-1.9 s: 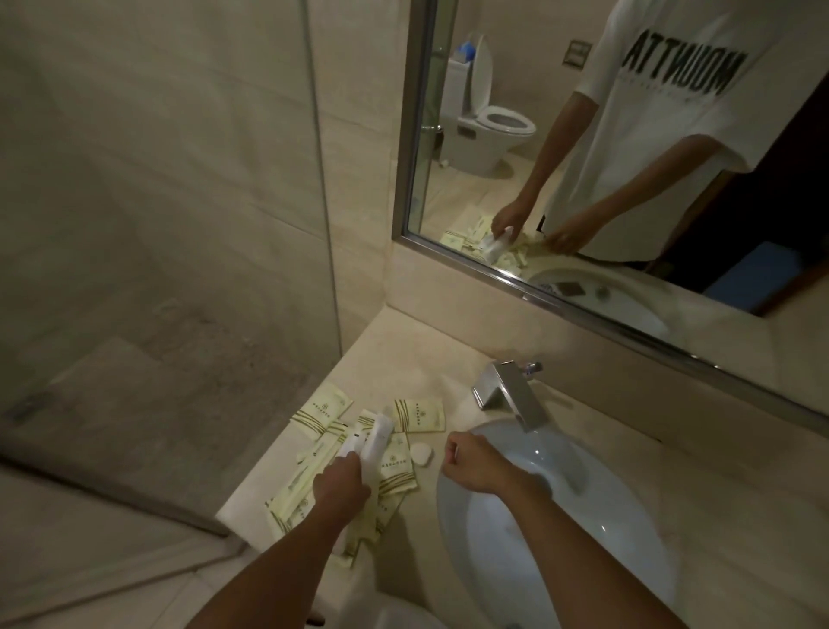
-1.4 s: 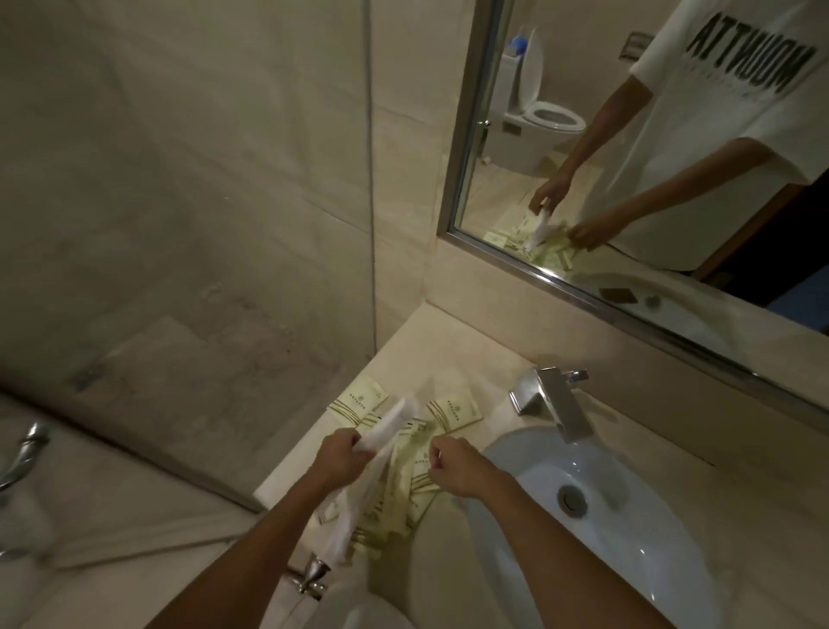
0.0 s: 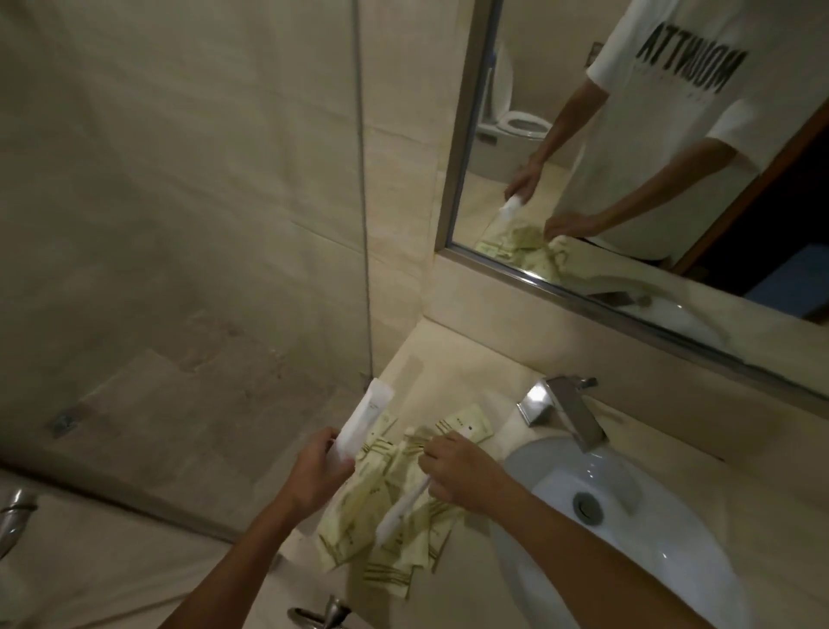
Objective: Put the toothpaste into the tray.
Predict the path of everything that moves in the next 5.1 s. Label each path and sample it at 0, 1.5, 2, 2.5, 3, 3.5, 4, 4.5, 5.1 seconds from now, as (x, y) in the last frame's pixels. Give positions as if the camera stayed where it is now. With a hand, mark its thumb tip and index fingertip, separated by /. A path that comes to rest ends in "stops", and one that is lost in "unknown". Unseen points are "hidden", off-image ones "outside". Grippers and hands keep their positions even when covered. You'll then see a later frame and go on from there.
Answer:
long white toothpaste packet: (359, 425) (772, 579) (795, 615) outside outside outside outside outside outside
long white toothpaste packet: (405, 505) outside outside outside outside stops
left hand: (354, 461)/(348, 445) (782, 610)/(733, 590) (768, 608)/(779, 619) outside outside outside outside outside outside
right hand: (444, 494)/(438, 479) outside outside outside outside outside outside outside outside

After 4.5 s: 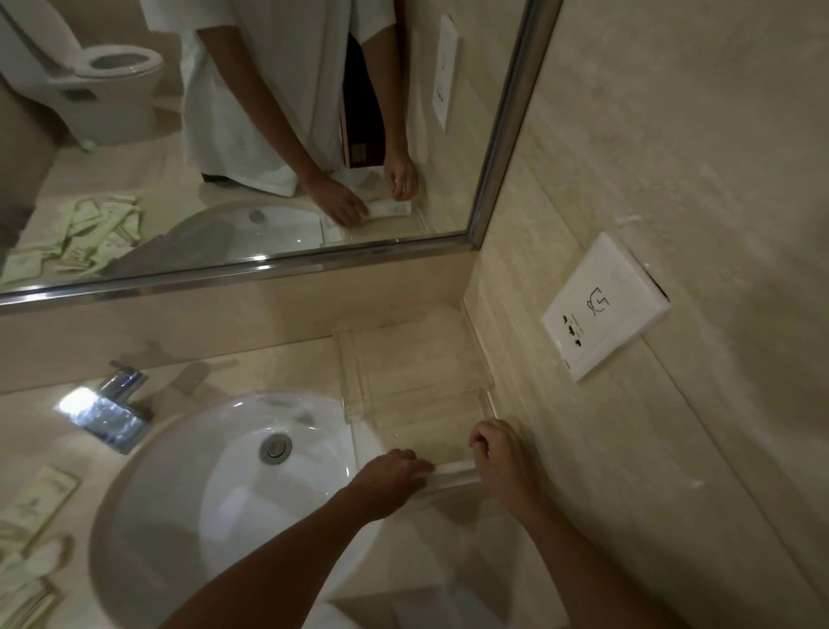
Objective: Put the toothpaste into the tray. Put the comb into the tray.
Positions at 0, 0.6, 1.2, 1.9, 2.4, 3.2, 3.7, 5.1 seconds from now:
long white toothpaste packet: (447, 471) (436, 469) (421, 478) stops
long yellow comb packet: outside outside outside outside outside outside (50, 535) (412, 447)
long yellow comb packet: outside outside outside outside outside outside outside (301, 441)
left hand: (424, 474)/(432, 458) (400, 464)/(403, 454) (259, 467)/(270, 465) outside outside outside outside (287, 470)/(287, 445)
right hand: (481, 444)/(475, 450) (473, 440)/(464, 445) (353, 437)/(346, 446) (33, 591)/(36, 597) outside outside (49, 556)/(57, 544) (418, 442)/(412, 429)

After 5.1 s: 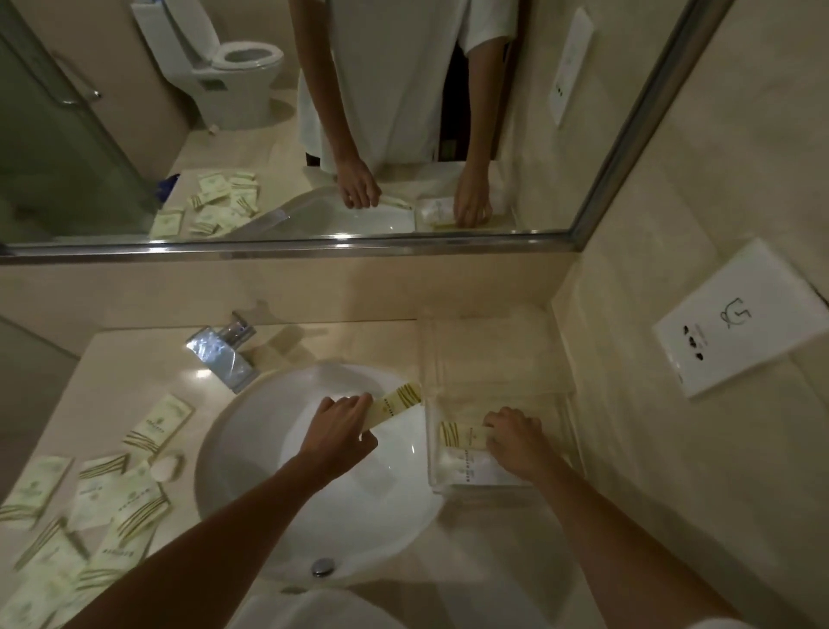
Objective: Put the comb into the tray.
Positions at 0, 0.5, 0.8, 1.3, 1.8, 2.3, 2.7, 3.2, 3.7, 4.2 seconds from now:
long yellow comb packet: (483, 438) (480, 439) (482, 438) (499, 439) (502, 447) (502, 447) (502, 447) (502, 447) (502, 447) hidden
long yellow comb packet: (381, 411) (401, 413) (406, 414) (460, 417) (472, 428) (486, 447) (489, 449) (489, 448) (481, 442) (481, 442)
left hand: (367, 435)/(369, 412) (386, 431)/(389, 408) (392, 432)/(395, 410) (447, 431)/(450, 403) (454, 438)/(468, 408) (461, 439)/(498, 416) (460, 446)/(496, 424) (467, 454)/(472, 432) (433, 414)/(435, 414) (252, 456)/(260, 454)
right hand: (490, 435)/(484, 422) (476, 449)/(473, 437) (471, 452)/(473, 453) (475, 457)/(472, 454) (482, 454)/(478, 460) (513, 436)/(515, 446) (522, 424)/(523, 432) (517, 421)/(521, 434) (492, 414)/(498, 427) (335, 416)/(333, 425)

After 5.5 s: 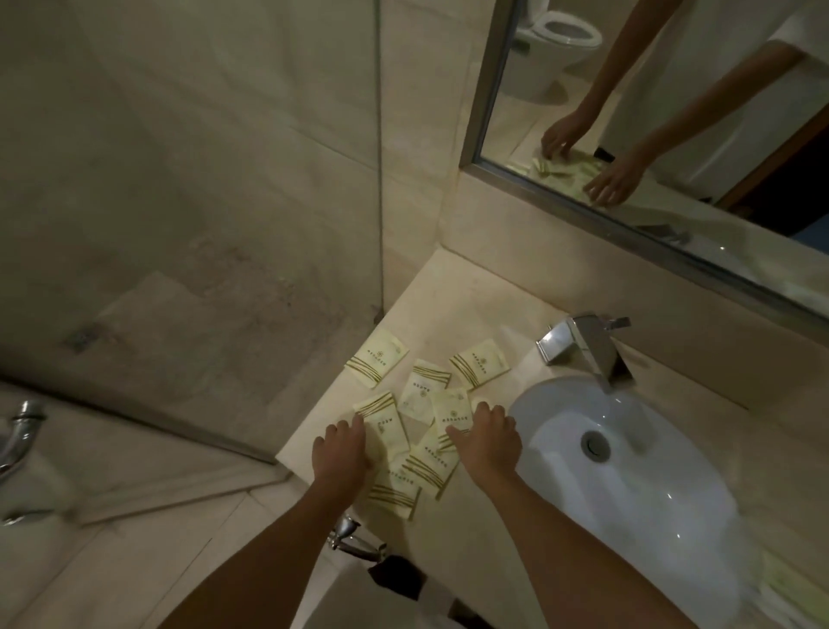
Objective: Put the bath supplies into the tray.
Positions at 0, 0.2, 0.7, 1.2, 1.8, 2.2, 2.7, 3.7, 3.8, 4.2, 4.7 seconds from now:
pale yellow striped sachet: (452, 415) (452, 416) (453, 409) (557, 433) (804, 570) outside (810, 560) (797, 555) (797, 555) (806, 561) hidden
pale yellow striped sachet: (356, 475) (358, 474) (361, 448) (480, 434) (744, 543) (777, 540) (783, 527) (781, 523) (782, 522) (815, 537) outside
left hand: (370, 459)/(358, 415) (371, 457)/(355, 419) (374, 456)/(348, 439) (486, 441)/(455, 430) (760, 548)/(673, 492) (744, 537)/(734, 499) (759, 528)/(735, 488) (767, 538)/(740, 494) (765, 531)/(747, 498) (773, 540)/(782, 514) (784, 553)/(823, 554)
right hand: (450, 422)/(478, 412) (448, 427)/(477, 419) (444, 424)/(452, 419) (558, 449)/(570, 450) (802, 586)/(819, 589) outside (820, 568)/(816, 575) (818, 568)/(803, 570) (818, 572)/(809, 580) outside outside

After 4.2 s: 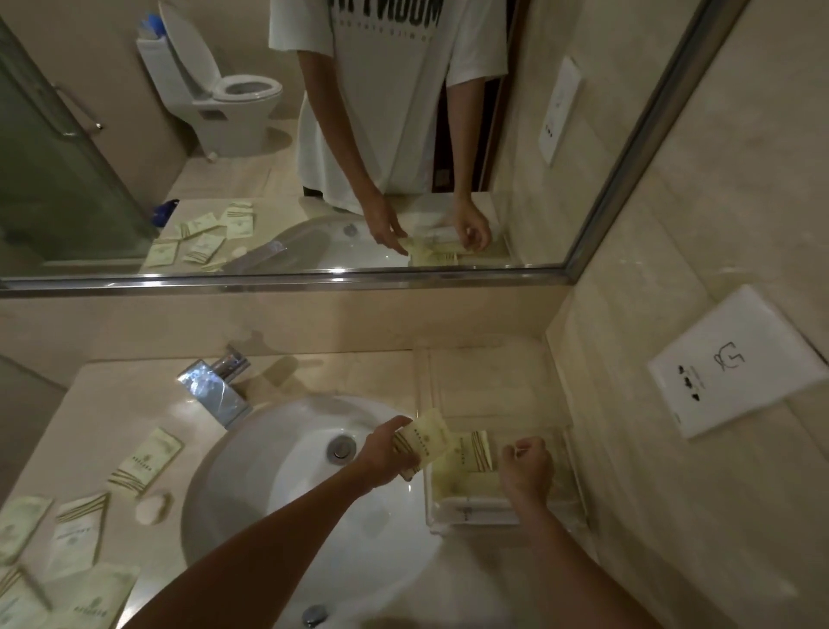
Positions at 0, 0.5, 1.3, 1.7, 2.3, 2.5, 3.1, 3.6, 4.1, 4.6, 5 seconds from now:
pale yellow striped sachet: (422, 442) (468, 454) (468, 449) (468, 448) (458, 451) stops
pale yellow striped sachet: (98, 598) (98, 598) (98, 598) (98, 598) (98, 598) (98, 598) (98, 598) (98, 598) (113, 597) (104, 616) (134, 557)
left hand: (411, 461)/(413, 434) (434, 461)/(454, 444) (455, 471)/(443, 435) (451, 468)/(446, 432) (394, 442)/(394, 430) (351, 449)/(354, 438) (151, 550)/(140, 520) outside/(45, 608) outside/(45, 603) outside/(39, 617) (50, 624)/(50, 603)
right hand: (508, 450)/(514, 447) (541, 459)/(542, 455) (526, 458)/(526, 456) (504, 454)/(499, 455) (497, 437)/(492, 445) (463, 434)/(460, 439) (273, 479)/(260, 490) (177, 531)/(168, 546) (115, 585)/(108, 575) (91, 597)/(97, 594) (133, 554)/(132, 552)

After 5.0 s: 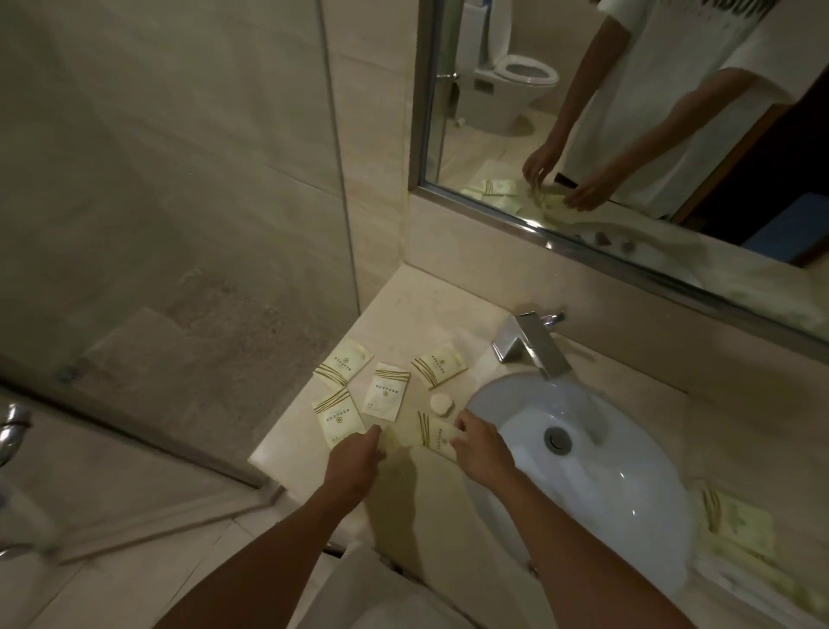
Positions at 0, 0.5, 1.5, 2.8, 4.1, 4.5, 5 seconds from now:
pale yellow striped sachet: (440, 434) (576, 461) (774, 541) (781, 530) hidden hidden hidden
pale yellow striped sachet: (377, 451) (495, 453) (687, 495) (784, 527) (780, 527) (791, 530) (756, 518)
left hand: (384, 447)/(380, 431) (493, 447)/(488, 442) (694, 504)/(669, 463) (762, 541)/(755, 514) (737, 527)/(738, 495) (755, 531)/(731, 496) (647, 461)/(640, 457)
right hand: (456, 435)/(458, 433) (592, 466)/(592, 467) (778, 555)/(782, 552) outside outside (825, 572)/(827, 567) (774, 501)/(758, 502)

